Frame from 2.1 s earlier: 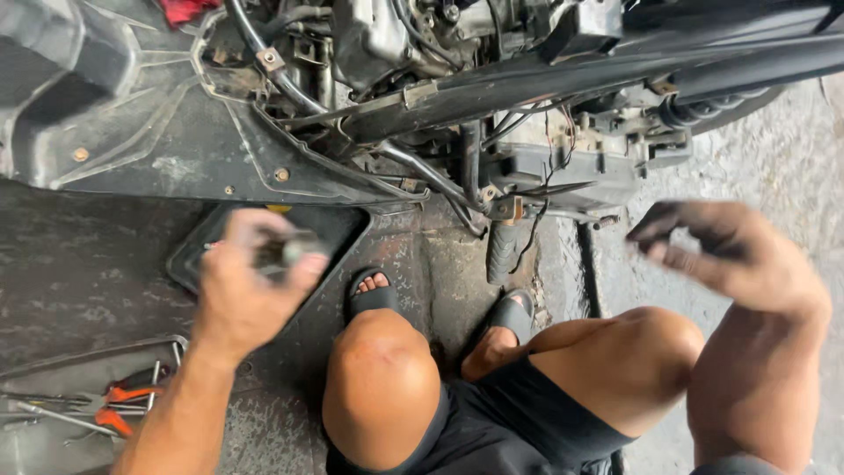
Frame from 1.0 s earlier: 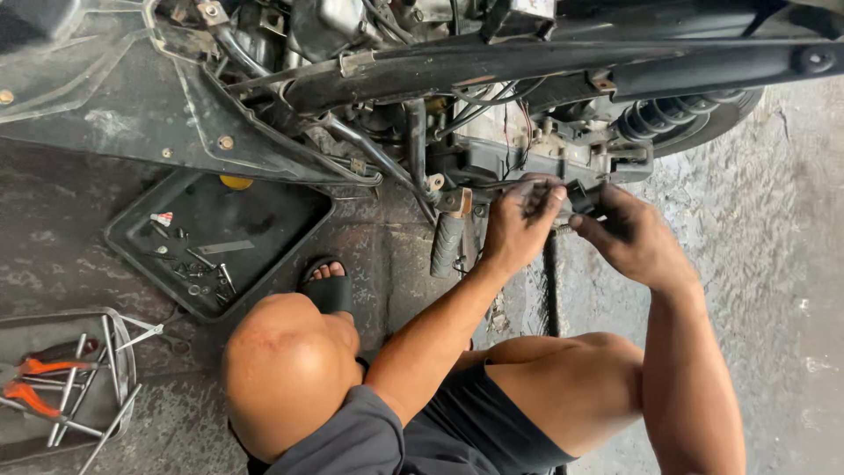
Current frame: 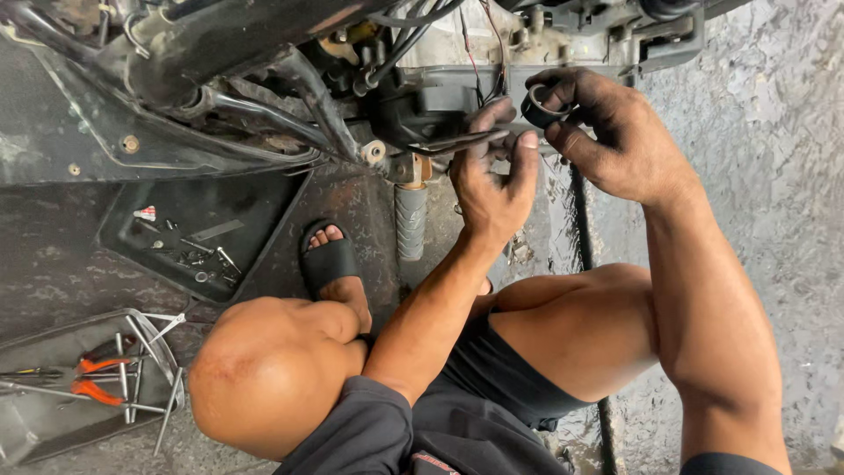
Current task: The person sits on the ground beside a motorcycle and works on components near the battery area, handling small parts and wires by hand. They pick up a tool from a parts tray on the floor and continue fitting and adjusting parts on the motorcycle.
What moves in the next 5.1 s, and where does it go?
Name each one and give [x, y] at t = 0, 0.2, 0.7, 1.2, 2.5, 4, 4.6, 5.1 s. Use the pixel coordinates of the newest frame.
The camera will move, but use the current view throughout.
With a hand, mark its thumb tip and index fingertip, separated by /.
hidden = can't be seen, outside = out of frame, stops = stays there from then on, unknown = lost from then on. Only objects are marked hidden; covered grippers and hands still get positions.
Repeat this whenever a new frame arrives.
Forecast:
black electrical tape roll: [543, 106] [547, 121] [543, 125] [585, 105] [524, 82] [492, 44] [553, 79] [530, 24]
thin black-sleeved wire bundle: [496, 90] [496, 95] [494, 96] [493, 93] [496, 66] [516, 53] stops
left hand: [527, 136]/[510, 109] [520, 133]/[515, 122] [512, 131]/[508, 124] [490, 127]/[495, 118] [509, 101]/[498, 74] [526, 100]/[516, 68] [529, 92]/[510, 68] [526, 76]/[516, 70]
right hand: [558, 134]/[551, 109] [557, 151]/[555, 127] [551, 128]/[552, 122] [573, 135]/[586, 115] [529, 114]/[532, 87] [543, 65]/[540, 33] [538, 103]/[548, 72] [537, 58]/[539, 38]

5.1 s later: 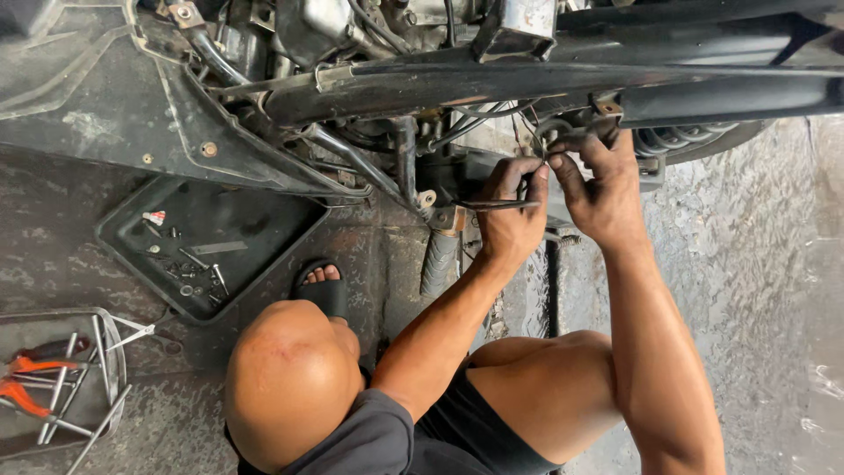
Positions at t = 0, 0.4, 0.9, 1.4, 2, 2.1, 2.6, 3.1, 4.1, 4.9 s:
black electrical tape roll: [555, 136] [523, 146] [564, 168] [525, 137] [560, 161] [550, 164] [533, 141] [530, 152] [533, 139] [575, 162]
thin black-sleeved wire bundle: [542, 152] [542, 157] [542, 151] [537, 151] [541, 144] [540, 143] [543, 152] [537, 130] [547, 138] [551, 138]
left hand: [543, 171]/[537, 166] [543, 189]/[541, 168] [542, 178]/[536, 159] [539, 171]/[531, 158] [532, 171]/[525, 152] [535, 173]/[529, 154] [547, 174]/[539, 166] [549, 179]/[543, 171] [554, 170]/[546, 162] [554, 169]/[550, 157]
right hand: [556, 159]/[560, 146] [556, 169]/[544, 148] [557, 184]/[563, 167] [546, 153]/[541, 142] [557, 166]/[549, 165] [556, 174]/[557, 163] [560, 149]/[550, 139] [563, 171]/[544, 154] [558, 149]/[550, 142] [570, 166]/[577, 150]

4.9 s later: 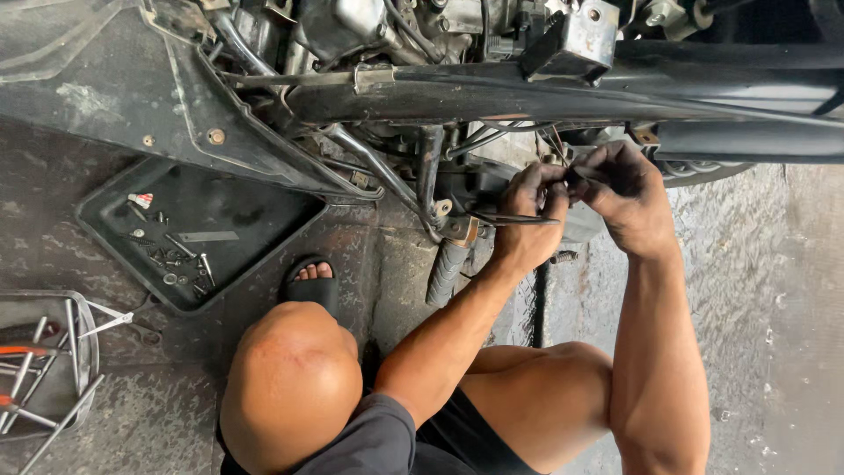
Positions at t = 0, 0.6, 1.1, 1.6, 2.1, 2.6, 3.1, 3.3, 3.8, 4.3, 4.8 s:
black electrical tape roll: [587, 182] [610, 209] [633, 155] [582, 141] [560, 146] [556, 144] hidden hidden hidden [579, 139] hidden
thin black-sleeved wire bundle: [563, 156] [548, 153] [563, 137] [562, 136] hidden hidden hidden hidden hidden hidden hidden
left hand: [564, 186]/[560, 174] [548, 172]/[553, 178] [573, 144]/[546, 138] [561, 134]/[562, 132] [568, 165]/[543, 158] [558, 163]/[551, 147] [558, 152]/[559, 148] [559, 153]/[559, 145] [565, 153]/[566, 145] [567, 141]/[567, 148] [548, 146]/[550, 156]
right hand: [582, 185]/[590, 170] [617, 185]/[605, 194] [642, 167]/[630, 149] [606, 129]/[605, 110] [578, 133]/[585, 116] [567, 138]/[570, 123] [567, 129]/[574, 113] [565, 128]/[568, 116] [573, 124]/[578, 117] [611, 123]/[588, 108] [578, 143]/[573, 119]

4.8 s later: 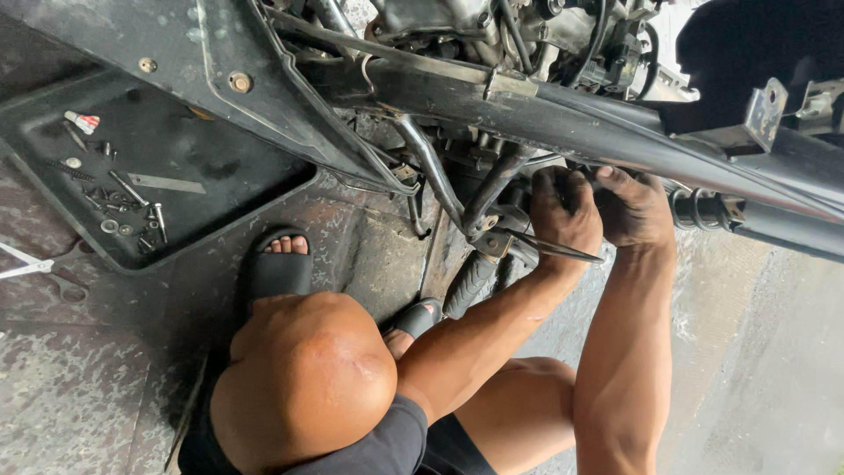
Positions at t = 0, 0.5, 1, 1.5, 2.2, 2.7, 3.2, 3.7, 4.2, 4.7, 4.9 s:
left hand: [577, 173]/[573, 182] [578, 174]/[570, 181] [585, 172]/[585, 187] [592, 169]/[581, 182] [585, 178]/[582, 176] [587, 172]/[581, 178] [583, 175]/[579, 182] [591, 171]/[590, 193] [583, 174]/[575, 166] [582, 180]/[582, 179] [585, 179]/[582, 181]
right hand: [604, 176]/[601, 151] [596, 173]/[596, 146] [598, 163]/[597, 156] [591, 163]/[595, 144] [627, 173]/[619, 160] [613, 176]/[623, 148] [595, 168]/[597, 155] [592, 167]/[598, 154] [625, 175]/[614, 150] [615, 167]/[619, 140] [619, 170]/[622, 140]

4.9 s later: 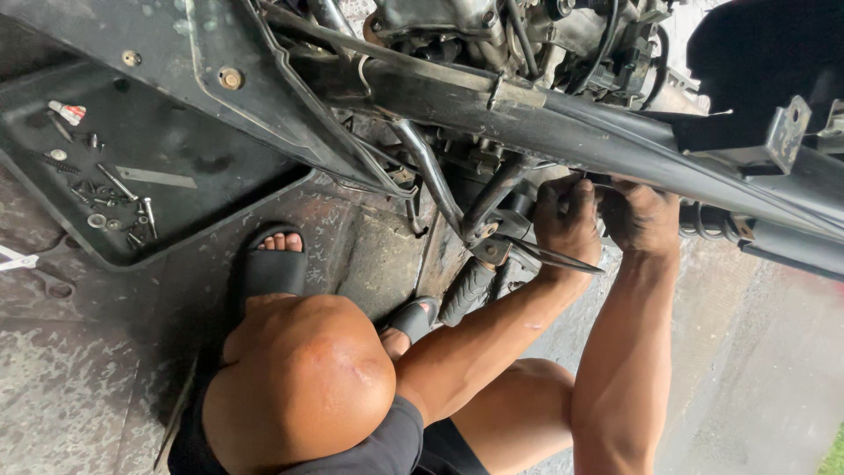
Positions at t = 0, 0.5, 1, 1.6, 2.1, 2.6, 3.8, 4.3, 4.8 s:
black electrical tape roll: hidden [601, 191] [569, 183] [573, 186] [575, 192] [588, 196] [582, 184] [580, 186] [571, 188]
left hand: [587, 184]/[584, 185] [596, 193]/[585, 184] [593, 198]/[588, 190] [597, 198]/[585, 191] [586, 189]/[585, 179] [586, 200]/[581, 181] [603, 215]/[596, 200] [590, 219]/[588, 207] [592, 223]/[595, 207]
right hand: [623, 176]/[626, 145] [610, 167]/[603, 165] [601, 177]/[605, 169] [605, 179]/[607, 177] [605, 216]/[605, 184] [579, 216]/[602, 205] [615, 172]/[613, 162] [605, 166]/[606, 155] [609, 178]/[601, 165]

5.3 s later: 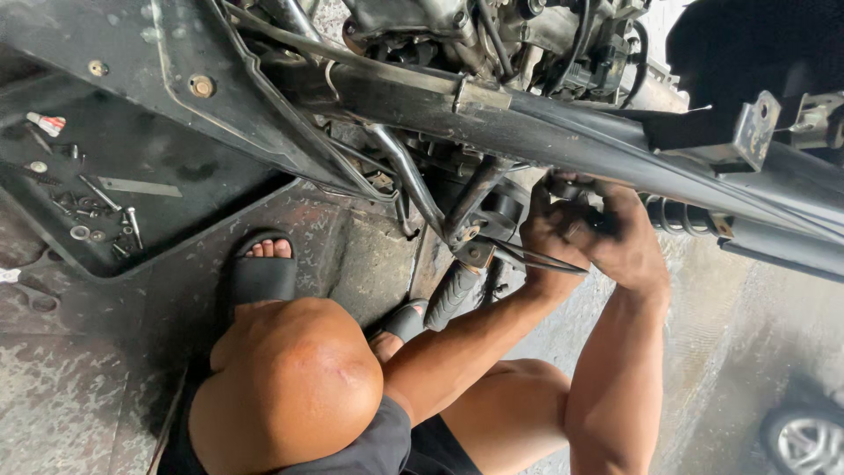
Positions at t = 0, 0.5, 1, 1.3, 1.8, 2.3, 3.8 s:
left hand: [585, 205]/[569, 179] [584, 180]/[589, 172] [580, 176]/[575, 176] [586, 179]/[587, 186] [580, 170]/[593, 191] [571, 174]/[586, 188] [585, 175]/[565, 170]
right hand: [567, 225]/[571, 181] [599, 209]/[609, 189] [594, 181]/[605, 161] [596, 174]/[610, 153] [600, 165]/[602, 156] [610, 169]/[602, 153] [597, 163]/[593, 160]

